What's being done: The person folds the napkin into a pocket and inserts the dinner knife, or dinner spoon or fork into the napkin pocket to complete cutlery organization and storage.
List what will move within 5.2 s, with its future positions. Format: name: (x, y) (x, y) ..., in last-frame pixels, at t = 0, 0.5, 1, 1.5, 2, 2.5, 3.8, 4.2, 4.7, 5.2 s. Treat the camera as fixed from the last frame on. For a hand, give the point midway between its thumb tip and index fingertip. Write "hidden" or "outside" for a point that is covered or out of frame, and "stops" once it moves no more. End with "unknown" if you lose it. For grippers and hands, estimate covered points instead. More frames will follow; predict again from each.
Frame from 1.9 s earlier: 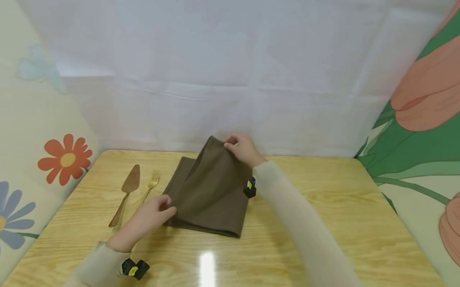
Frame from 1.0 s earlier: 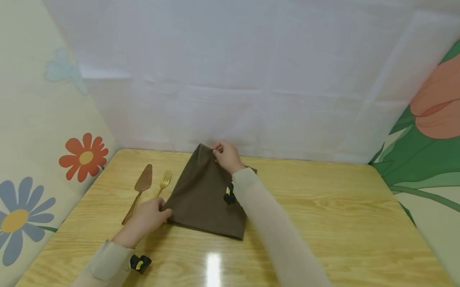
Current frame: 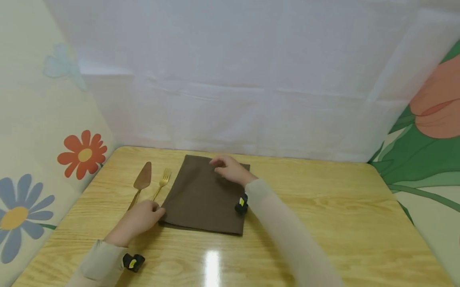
brown cloth napkin: (206, 193) (206, 193) (205, 195) (222, 199) (223, 199) (222, 200) (223, 206) stops
left hand: (148, 213) (149, 213) (146, 211) (171, 206) (200, 192) (203, 185) (189, 216) (189, 198) (197, 192) (203, 190)
right hand: (198, 166) (228, 208) (226, 223) (250, 219) (235, 191) (221, 181) (241, 218) (243, 213) (230, 233) (235, 229)

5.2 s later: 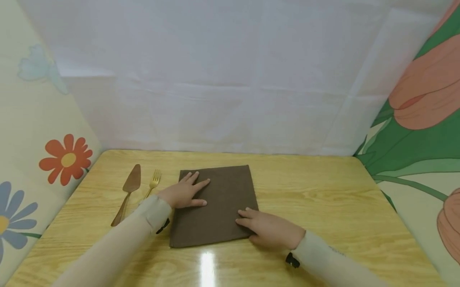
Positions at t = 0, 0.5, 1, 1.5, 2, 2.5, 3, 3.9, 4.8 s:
brown cloth napkin: (216, 204) (225, 199) (229, 196) (231, 196) (231, 195) (234, 192) (235, 191) (240, 190) (240, 190)
left hand: (195, 190) (198, 190) (200, 197) (202, 193) (202, 193) (204, 195) (207, 204) (216, 212) (215, 211)
right hand: (228, 227) (246, 208) (252, 195) (240, 208) (210, 228) (221, 224) (237, 208) (237, 210) (242, 202)

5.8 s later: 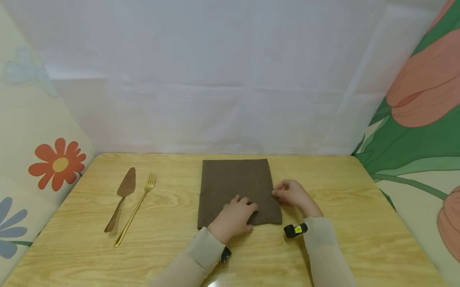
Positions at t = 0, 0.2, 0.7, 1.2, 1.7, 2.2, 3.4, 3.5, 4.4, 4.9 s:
left hand: (241, 216) (239, 214) (235, 213) (235, 206) (233, 193) (229, 185) (205, 171) (202, 170) (187, 166) (186, 166)
right hand: (258, 191) (259, 192) (258, 192) (263, 184) (257, 175) (255, 171) (245, 162) (243, 161) (241, 161) (239, 164)

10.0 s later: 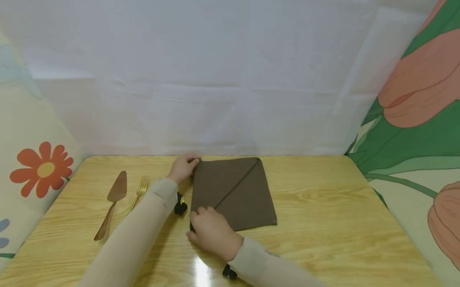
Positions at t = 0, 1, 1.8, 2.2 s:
brown cloth napkin: (231, 194) (232, 196) (232, 195) (201, 189)
left hand: (186, 159) (188, 165) (190, 158) (178, 138)
right hand: (178, 227) (182, 228) (188, 227) (177, 229)

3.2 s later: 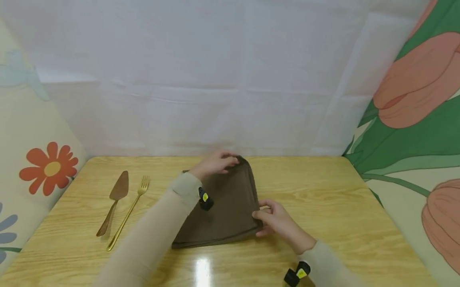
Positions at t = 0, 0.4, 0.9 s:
left hand: (224, 157) (229, 161) (206, 169)
right hand: (239, 208) (251, 206) (249, 209)

